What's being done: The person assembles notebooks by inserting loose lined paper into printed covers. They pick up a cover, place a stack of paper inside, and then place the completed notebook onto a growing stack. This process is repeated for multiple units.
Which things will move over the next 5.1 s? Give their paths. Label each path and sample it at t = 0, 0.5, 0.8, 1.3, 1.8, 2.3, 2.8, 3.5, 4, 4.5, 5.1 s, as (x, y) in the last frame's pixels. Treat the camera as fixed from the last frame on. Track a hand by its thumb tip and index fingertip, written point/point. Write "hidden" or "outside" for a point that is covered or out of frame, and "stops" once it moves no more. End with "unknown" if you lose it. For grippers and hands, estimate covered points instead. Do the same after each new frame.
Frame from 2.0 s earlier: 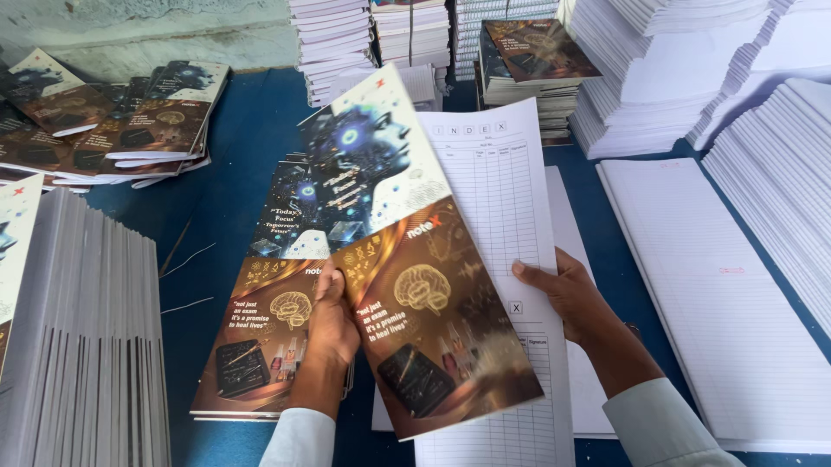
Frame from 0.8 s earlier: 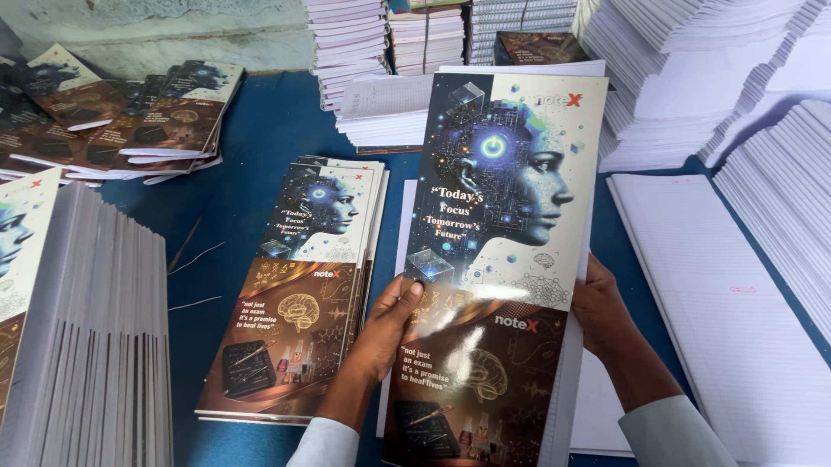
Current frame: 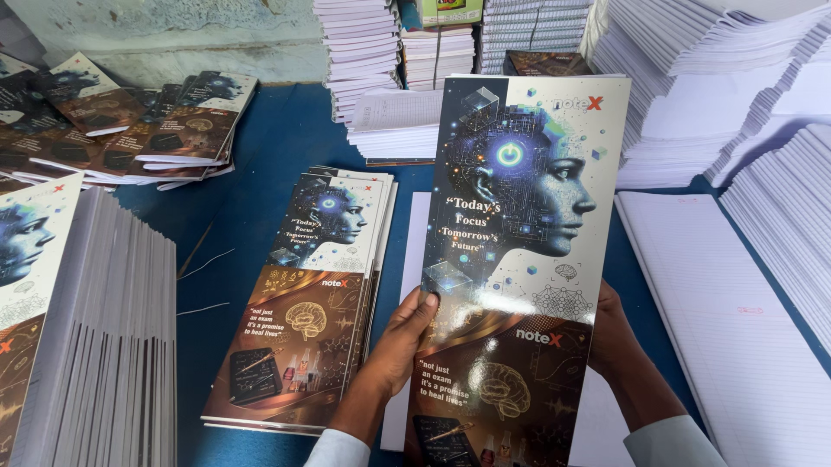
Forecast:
printed noteX notebook cover: (510, 296) (511, 297) (512, 297) (514, 294) (503, 296) (493, 287) (496, 270) (317, 230) outside outside outside
left hand: (433, 294)/(450, 291) (432, 294)/(450, 289) (432, 295)/(450, 291) (460, 315)/(460, 294) (454, 315)/(454, 297) (438, 305)/(440, 285) (429, 321)/(426, 293) (137, 370)/(123, 290) outside outside outside
right hand: (557, 292)/(550, 285) (559, 293)/(551, 285) (558, 293)/(551, 287) (560, 292)/(550, 284) (591, 251)/(557, 252) (537, 291)/(537, 272) (540, 281)/(539, 250) (315, 248)/(319, 207) outside outside outside

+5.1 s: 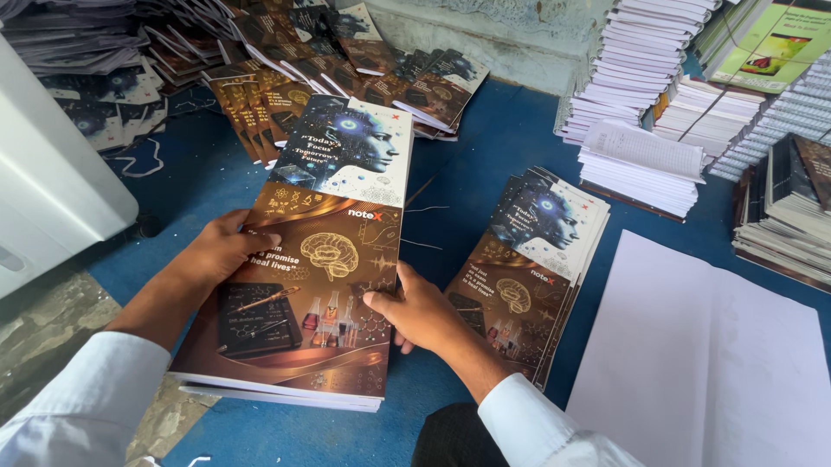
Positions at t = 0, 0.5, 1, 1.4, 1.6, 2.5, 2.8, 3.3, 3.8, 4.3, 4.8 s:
large white index sheet: (708, 363) (708, 363) (708, 363) (708, 363) (708, 363) (708, 363) (708, 363) (708, 363) (708, 363) (708, 363) (720, 389)
left hand: (276, 239)/(275, 225) (278, 245)/(250, 236) (272, 253)/(248, 246) (276, 249)/(259, 243) (323, 226)/(288, 198) (667, 369)/(649, 318) (638, 382)/(627, 358) (608, 409)/(592, 392) (618, 405)/(602, 387) (621, 410)/(599, 386) (648, 399)/(635, 395)
right hand: (365, 296)/(387, 262) (362, 296)/(384, 264) (362, 302)/(390, 274) (369, 291)/(405, 261) (443, 277)/(468, 257) (711, 404)/(715, 392) (704, 447)/(714, 432) outside/(704, 457) outside/(695, 460) outside/(692, 459) outside/(665, 449)

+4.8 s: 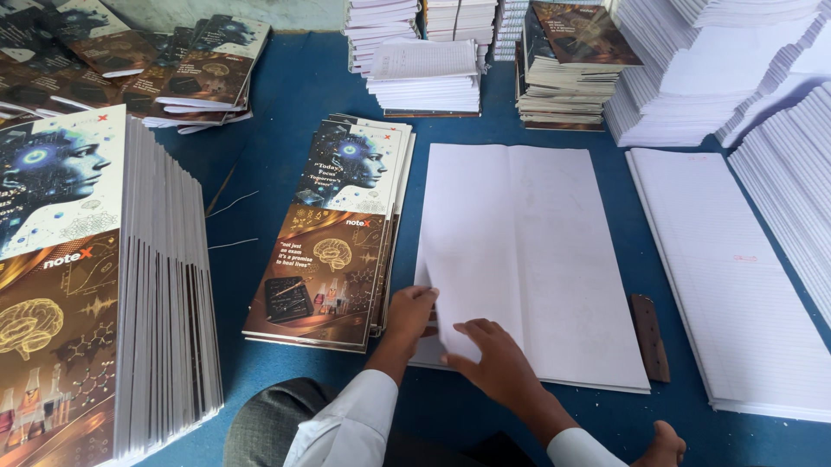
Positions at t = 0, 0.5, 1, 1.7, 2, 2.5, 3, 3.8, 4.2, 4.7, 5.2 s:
left hand: (435, 293)/(435, 293) (455, 300)/(445, 291) (448, 293)/(433, 301) (432, 288)/(408, 283) (444, 280)/(431, 282) (440, 290)/(435, 269) stops
right hand: (446, 360)/(459, 328) (459, 329)/(460, 339) (459, 333)/(463, 343) (467, 319)/(466, 332) (464, 322)/(463, 333) (502, 295)/(500, 302) (600, 283)/(605, 285) (686, 331)/(714, 317) (697, 332)/(712, 315) (728, 323)/(744, 327) (739, 329)/(791, 353)

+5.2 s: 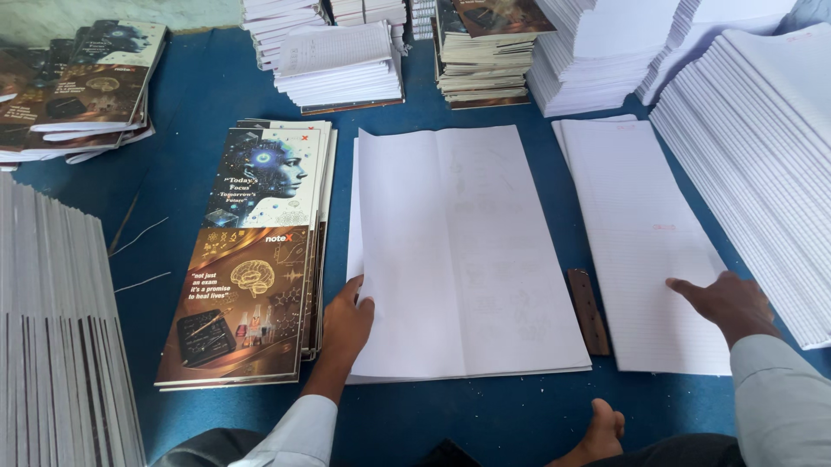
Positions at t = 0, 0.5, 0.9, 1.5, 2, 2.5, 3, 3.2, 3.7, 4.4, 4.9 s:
large white index sheet: (449, 241) (450, 239) (451, 239) (452, 240) (445, 242) (426, 250) (417, 251) (419, 250) (416, 252) (414, 251) (406, 252)
folded bundle of lined paper: (639, 233) (635, 233) (637, 233) (642, 222) (572, 207) (492, 233) (490, 235) (492, 234) (485, 235) stops
left hand: (368, 299)/(359, 277) (366, 298)/(355, 275) (367, 298)/(357, 276) (367, 299)/(355, 276) (355, 296)/(343, 274) (353, 297)/(346, 272) (357, 297)/(350, 272) (355, 297)/(349, 272) (355, 297)/(349, 272) (357, 292)/(350, 267) (359, 283)/(349, 256)
right hand: (668, 286)/(716, 301) (663, 280)/(716, 283) (676, 268)/(716, 281) (686, 234)/(697, 221) (609, 218)/(608, 212) (523, 242)/(527, 234) (521, 239)/(526, 233) (526, 242)/(529, 236) (519, 245)/(521, 239) stops

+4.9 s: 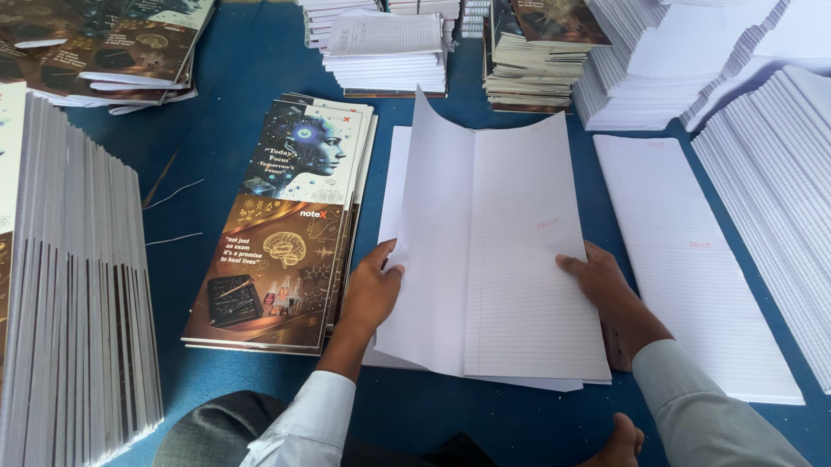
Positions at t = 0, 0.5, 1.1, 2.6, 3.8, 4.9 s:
large white index sheet: (448, 244) (455, 237) (520, 235) (492, 232) (460, 202) (453, 203)
folded bundle of lined paper: (527, 244) (526, 246) (565, 320) (547, 237) (521, 217) (518, 218)
left hand: (398, 268)/(390, 240) (451, 257)/(453, 230) (552, 288)/(560, 273) (468, 238)/(457, 207) (458, 191)/(448, 167) (451, 200)/(446, 180)
right hand: (560, 256)/(565, 250) (559, 262)/(561, 258) (561, 260)/(560, 260) (543, 242)/(540, 238) (541, 234)/(533, 229) (539, 235)/(532, 229)

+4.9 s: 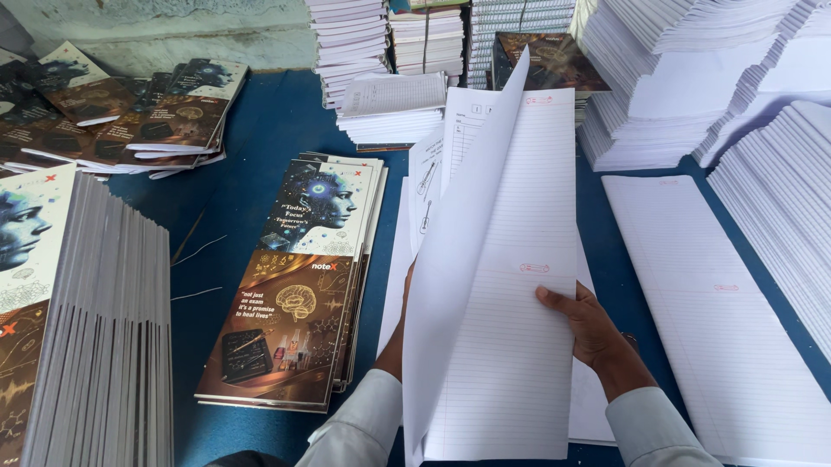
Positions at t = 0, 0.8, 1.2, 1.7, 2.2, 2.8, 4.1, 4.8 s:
large white index sheet: (451, 259) (443, 261) (450, 259) (538, 279) (577, 323) (500, 298) (471, 298) (489, 294)
folded bundle of lined paper: (515, 272) (513, 274) (506, 277) (560, 260) (583, 337) (511, 309) (508, 310) (530, 353)
left hand: (446, 258)/(443, 238) (443, 252)/(453, 250) (449, 260)/(454, 261) (511, 292)/(516, 281) (525, 314)/(533, 301) (471, 289)/(475, 277) (461, 297)/(449, 275) (507, 327)/(501, 304)
right hand: (537, 289)/(533, 281) (535, 292)/(529, 283) (526, 293)/(519, 283) (598, 270)/(540, 259) (619, 280)/(565, 250) (559, 277)/(535, 278) (514, 315)/(525, 302) (541, 294)/(522, 301)

